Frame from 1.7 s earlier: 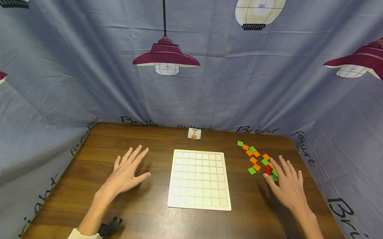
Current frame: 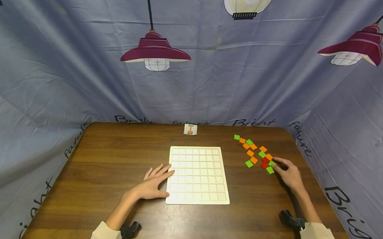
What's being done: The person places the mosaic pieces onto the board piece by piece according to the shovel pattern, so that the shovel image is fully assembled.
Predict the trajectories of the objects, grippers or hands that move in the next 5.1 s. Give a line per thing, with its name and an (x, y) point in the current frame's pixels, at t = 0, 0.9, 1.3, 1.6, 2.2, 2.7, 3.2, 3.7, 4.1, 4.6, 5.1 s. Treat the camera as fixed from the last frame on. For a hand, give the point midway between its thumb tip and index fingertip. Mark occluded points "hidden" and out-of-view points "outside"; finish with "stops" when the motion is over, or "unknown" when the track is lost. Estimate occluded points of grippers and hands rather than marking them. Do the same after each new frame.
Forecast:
green square mosaic tile: (272, 163) (272, 163) (273, 164) (273, 163) (271, 159) (247, 153) (225, 150) (209, 149) (204, 151) stops
right hand: (278, 162) (278, 163) (278, 163) (278, 164) (275, 160) (250, 153) (228, 151) (213, 150) (207, 151) stops

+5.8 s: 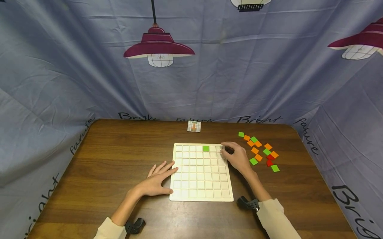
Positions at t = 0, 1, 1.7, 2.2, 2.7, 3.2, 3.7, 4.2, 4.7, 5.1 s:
green square mosaic tile: (254, 161) (254, 160) (253, 161) (248, 158) (233, 152) (212, 148) (200, 148) stops
right hand: (225, 148) (259, 161) (259, 162) (253, 160) (237, 153) (215, 148) (204, 148) (203, 148) (204, 149) (219, 151)

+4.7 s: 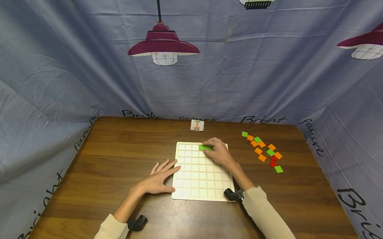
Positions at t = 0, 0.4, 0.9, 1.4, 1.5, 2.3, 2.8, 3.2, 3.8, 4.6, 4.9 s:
green square mosaic tile: (279, 169) (279, 169) (279, 169) (279, 169) (278, 169) (275, 163) (250, 152) (224, 147) (200, 145) (195, 147) (195, 147)
right hand: (207, 148) (222, 150) (262, 159) (281, 169) (282, 169) (279, 162) (253, 151) (227, 147) (202, 146) (197, 147) (203, 146)

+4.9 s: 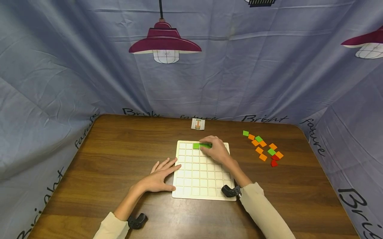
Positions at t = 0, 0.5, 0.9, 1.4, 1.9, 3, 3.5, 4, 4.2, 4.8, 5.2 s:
orange square mosaic tile: (263, 157) (263, 157) (263, 157) (263, 157) (263, 157) (248, 152) (226, 150) (211, 151) (207, 152) (204, 153) (204, 153)
right hand: (204, 145) (235, 149) (256, 152) (267, 155) (268, 157) (253, 152) (231, 151) (215, 152) (211, 152) (208, 153) (207, 153)

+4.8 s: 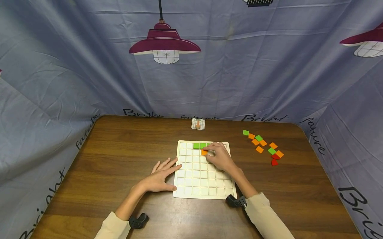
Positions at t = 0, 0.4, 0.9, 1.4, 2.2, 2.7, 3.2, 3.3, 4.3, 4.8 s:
orange square mosaic tile: (259, 149) (259, 149) (259, 149) (259, 149) (259, 149) (259, 149) (258, 149) (255, 149) (229, 151) (213, 156)
right hand: (208, 153) (208, 153) (208, 152) (223, 150) (263, 149) (264, 150) (263, 150) (261, 149) (234, 152) (218, 156)

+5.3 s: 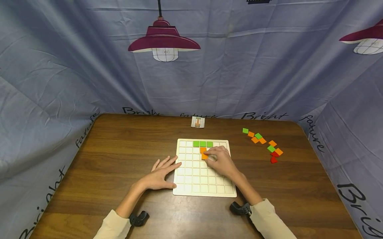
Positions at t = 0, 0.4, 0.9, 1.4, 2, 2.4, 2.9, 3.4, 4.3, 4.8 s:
right hand: (209, 157) (208, 158) (207, 158) (213, 156) (245, 154) (268, 152) (284, 152) (285, 150) (286, 151) (288, 154)

